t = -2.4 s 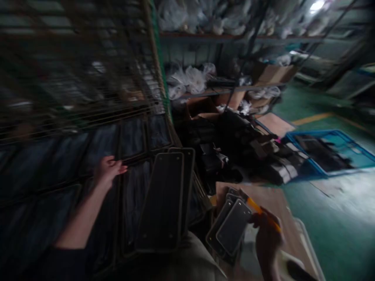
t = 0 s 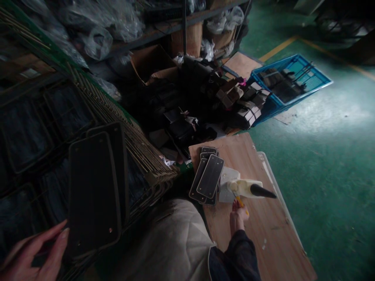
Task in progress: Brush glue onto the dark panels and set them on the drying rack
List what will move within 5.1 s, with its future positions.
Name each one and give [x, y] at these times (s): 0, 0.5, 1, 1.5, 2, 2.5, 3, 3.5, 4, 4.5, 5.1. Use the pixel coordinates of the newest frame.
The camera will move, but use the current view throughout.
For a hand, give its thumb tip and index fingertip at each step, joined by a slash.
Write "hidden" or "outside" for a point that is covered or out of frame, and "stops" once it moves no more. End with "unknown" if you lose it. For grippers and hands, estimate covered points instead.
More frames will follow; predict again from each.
yellow-handled glue brush: [241, 204] [229, 183] [206, 143] [53, 149] [55, 184] [80, 243] [28, 157] [15, 179] [53, 258] [63, 164] [96, 234]
dark rectangular panel with rivets: [93, 194] [93, 194] [98, 197] [98, 197] [92, 199] [92, 196] [90, 199] [88, 200] [92, 196] [94, 196] [95, 196]

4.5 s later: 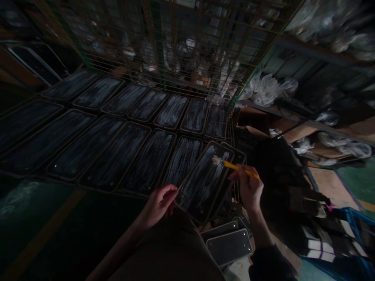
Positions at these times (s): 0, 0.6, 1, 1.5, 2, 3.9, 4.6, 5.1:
yellow-handled glue brush: [234, 167] [222, 220] [239, 207] [251, 179] [245, 160] [235, 252] [244, 200] [243, 200]
dark rectangular panel with rivets: [204, 182] [206, 183] [205, 183] [205, 184] [204, 184] [206, 185] [198, 183] [155, 165]
dark rectangular panel with rivets: [233, 172] [233, 172] [233, 172] [233, 172] [233, 172] [233, 172] [228, 178] [219, 180]
left hand: [178, 193]/[178, 195] [178, 193]/[177, 196] [180, 193]/[178, 194] [182, 195]/[179, 194] [183, 194]/[179, 195] [181, 200]/[185, 195] [173, 194]/[176, 192] [128, 184]/[133, 180]
right hand: [241, 170]/[238, 168] [230, 230]/[224, 216] [247, 213]/[241, 207] [256, 182]/[251, 178] [248, 164]/[244, 160] [246, 265]/[239, 247] [233, 214]/[228, 198] [230, 211]/[227, 196]

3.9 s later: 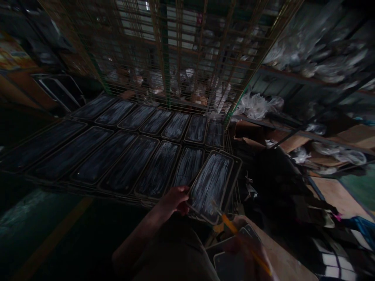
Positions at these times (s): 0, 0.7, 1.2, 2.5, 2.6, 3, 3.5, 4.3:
yellow-handled glue brush: [237, 233] [243, 198] [243, 199] [245, 199] [252, 200] [249, 195] [243, 175] [233, 210]
dark rectangular panel with rivets: [210, 186] [203, 183] [165, 171] [159, 169] stops
dark rectangular panel with rivets: [233, 180] [228, 180] [221, 183] [218, 185] stops
left hand: [190, 197]/[192, 194] [184, 189]/[185, 188] [145, 184]/[147, 182] [146, 192]/[147, 186] [166, 197]/[168, 194] [199, 200]/[195, 196] [198, 200]/[194, 194] [195, 199]/[192, 203]
right hand: [247, 240]/[241, 229] [235, 212]/[229, 197] [232, 211]/[229, 197] [236, 210]/[231, 196] [240, 210]/[234, 197] [241, 209]/[237, 193] [241, 179]/[238, 171] [235, 220]/[229, 211]

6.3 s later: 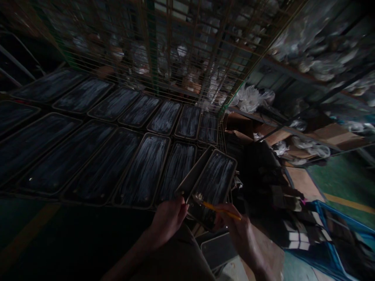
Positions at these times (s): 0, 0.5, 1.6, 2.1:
yellow-handled glue brush: [216, 208] [227, 201] [233, 208] [239, 203]
right hand: [224, 214]/[218, 209] [236, 201]/[230, 198] [240, 213]/[234, 206] [245, 211]/[241, 203]

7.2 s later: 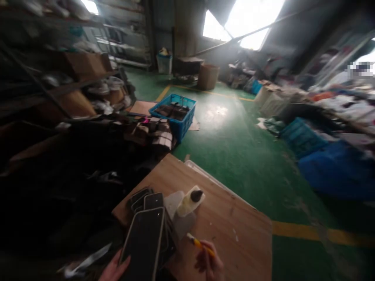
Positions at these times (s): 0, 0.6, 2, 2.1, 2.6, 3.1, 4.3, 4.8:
yellow-handled glue brush: [201, 246] [182, 222] [180, 216] [181, 216] [186, 223] [172, 217] [147, 237] [138, 203]
dark rectangular panel with rivets: [142, 246] [144, 223] [148, 221] stops
left hand: [134, 243]/[137, 237] [140, 216]/[140, 216] [142, 251]/[139, 260] [142, 251]/[139, 260] [142, 251]/[139, 260] [141, 251]/[137, 259] [139, 253]/[137, 259] [138, 254]/[138, 259]
right hand: [202, 248]/[195, 245] [183, 225]/[182, 221] [180, 218]/[181, 215] [181, 216]/[183, 214] [188, 222]/[190, 223] [173, 220]/[175, 216] [150, 238]/[147, 240] [141, 206]/[139, 204]

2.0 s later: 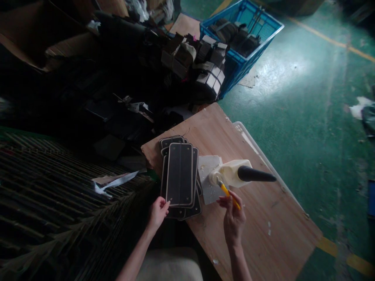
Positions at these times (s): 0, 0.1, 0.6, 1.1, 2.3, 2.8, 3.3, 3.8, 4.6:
yellow-handled glue brush: [229, 195] [228, 194] [231, 204] [217, 191] [181, 197] [176, 154] [174, 164] [171, 204] [181, 156]
right hand: [230, 200]/[229, 193] [231, 197]/[230, 192] [236, 206]/[235, 205] [221, 197]/[221, 191] [186, 202]/[181, 200] [179, 159]/[176, 155] [177, 170]/[174, 167] [175, 214]/[170, 212] [183, 163]/[181, 160]

